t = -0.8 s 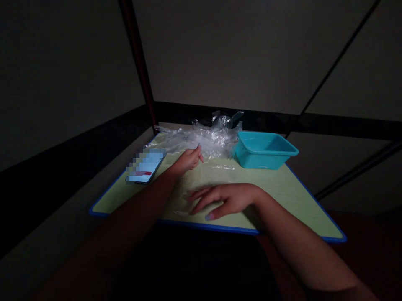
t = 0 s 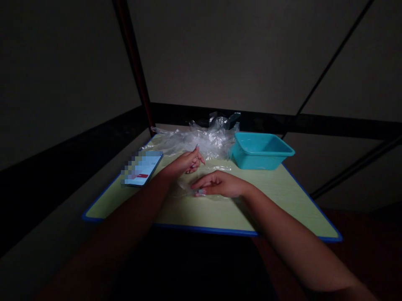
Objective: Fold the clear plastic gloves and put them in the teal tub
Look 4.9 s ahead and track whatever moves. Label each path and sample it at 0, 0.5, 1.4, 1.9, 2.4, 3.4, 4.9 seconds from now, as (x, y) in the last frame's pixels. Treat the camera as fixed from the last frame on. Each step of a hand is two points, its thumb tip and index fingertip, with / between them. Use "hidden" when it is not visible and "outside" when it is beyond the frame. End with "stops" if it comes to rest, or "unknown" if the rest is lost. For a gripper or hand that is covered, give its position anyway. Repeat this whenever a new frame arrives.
clear plastic glove: (200, 181) (200, 181) (198, 182) (196, 187) (194, 187) (201, 190) (204, 190)
left hand: (200, 146)/(202, 163) (202, 182)/(198, 181) (203, 202)/(199, 178) (184, 207)/(180, 203) (176, 201)/(174, 192) (190, 224)/(198, 201) (180, 188)/(177, 190)
right hand: (200, 196)/(190, 191) (203, 186)/(196, 179) (207, 195)/(206, 195) (208, 204)/(206, 204) (209, 203)/(204, 206) (221, 210)/(224, 211) (227, 215)/(221, 214)

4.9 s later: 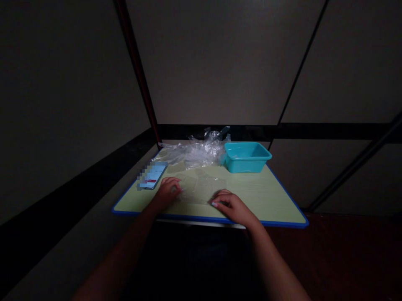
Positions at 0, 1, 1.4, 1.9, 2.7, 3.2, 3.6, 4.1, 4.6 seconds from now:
left hand: (180, 189)/(178, 191) (219, 232)/(215, 203) (175, 212)/(175, 197) (206, 224)/(205, 203) (194, 209)/(195, 202) (190, 206)/(194, 200) (190, 205)/(194, 199) (192, 205)/(192, 194) (185, 200)/(188, 194)
right hand: (212, 204)/(209, 206) (212, 205)/(212, 208) (212, 207)/(209, 207) (212, 208)/(209, 208) (212, 207)/(206, 201) (212, 206)/(207, 201) (215, 200)/(210, 200) (218, 193)/(217, 183) (188, 214)/(186, 197)

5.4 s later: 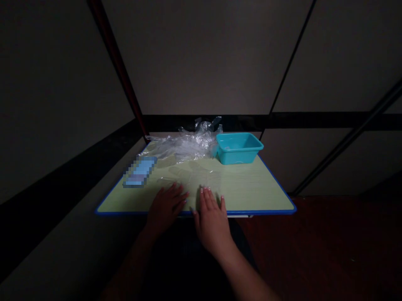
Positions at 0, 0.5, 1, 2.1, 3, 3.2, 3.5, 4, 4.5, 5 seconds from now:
left hand: (183, 202)/(188, 193) (183, 200)/(187, 192) (177, 199)/(179, 188) (174, 197)/(175, 185) (180, 174)/(181, 170) (191, 165)/(186, 171) (188, 160)/(184, 167) (189, 160)/(188, 165) (186, 154)/(191, 158) (182, 148)/(189, 157)
right hand: (196, 210)/(201, 190) (200, 209)/(206, 192) (210, 212)/(216, 194) (179, 221)/(183, 195) (189, 203)/(190, 178) (203, 178)/(209, 168) (202, 178)/(207, 172) (200, 171)/(203, 166) (200, 162)/(199, 163) (201, 163)/(198, 165)

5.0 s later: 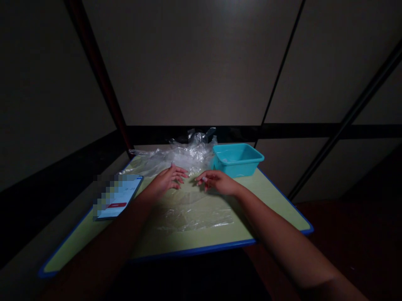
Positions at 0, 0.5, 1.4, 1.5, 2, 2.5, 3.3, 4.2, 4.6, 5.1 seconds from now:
left hand: (176, 163)/(185, 173) (182, 170)/(194, 187) (179, 171)/(188, 187) (174, 166)/(186, 181) (169, 162)/(184, 177) (171, 164)/(184, 178) (155, 159)/(173, 167) (168, 160)/(178, 175) (185, 196)/(188, 197) (186, 205)/(189, 199)
right hand: (201, 179)/(197, 182) (203, 178)/(202, 185) (200, 185)/(203, 189) (200, 184)/(203, 188) (200, 180)/(203, 184) (198, 186)/(200, 188) (209, 239)/(185, 237) (206, 244)/(182, 233) (198, 211)/(190, 216) (197, 197)/(191, 204)

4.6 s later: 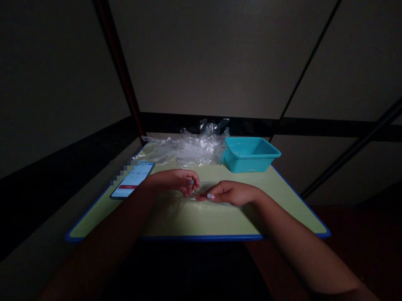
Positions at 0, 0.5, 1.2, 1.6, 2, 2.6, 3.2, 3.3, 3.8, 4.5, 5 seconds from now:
clear plastic glove: (196, 193) (199, 191) (205, 187) stops
left hand: (195, 184)/(197, 186) (195, 194)/(198, 188) (191, 181)/(188, 181) (191, 179)/(188, 180) (193, 180)/(189, 179) (190, 179)/(187, 179) (188, 179)/(187, 178) (188, 179)/(187, 177) (189, 180)/(187, 178) (188, 184)/(192, 182) (189, 180)/(188, 179)
right hand: (208, 200)/(199, 205) (207, 187)/(200, 193) (220, 183)/(222, 185) (212, 177)/(215, 182) (209, 179)/(213, 183) (215, 178)/(221, 185) (220, 177)/(223, 183) (221, 176)/(225, 183) (223, 180)/(227, 183) stops

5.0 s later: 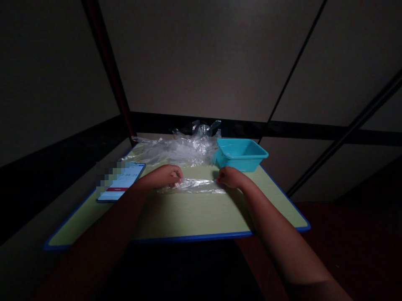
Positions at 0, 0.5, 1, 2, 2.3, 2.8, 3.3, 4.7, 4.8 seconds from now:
clear plastic glove: (197, 186) (197, 184) (195, 185) (183, 185) (179, 187) stops
left hand: (182, 181)/(181, 180) (181, 175)/(180, 174) (206, 206)/(211, 185) (176, 174)/(170, 178) (167, 175)/(157, 182) (161, 195)/(157, 191) (159, 192)/(158, 188) (140, 209)/(155, 201) (133, 210)/(148, 203)
right hand: (218, 181)/(220, 182) (218, 181)/(221, 181) (217, 178)/(220, 179) (194, 189)/(190, 174) (196, 186)/(191, 169) unknown

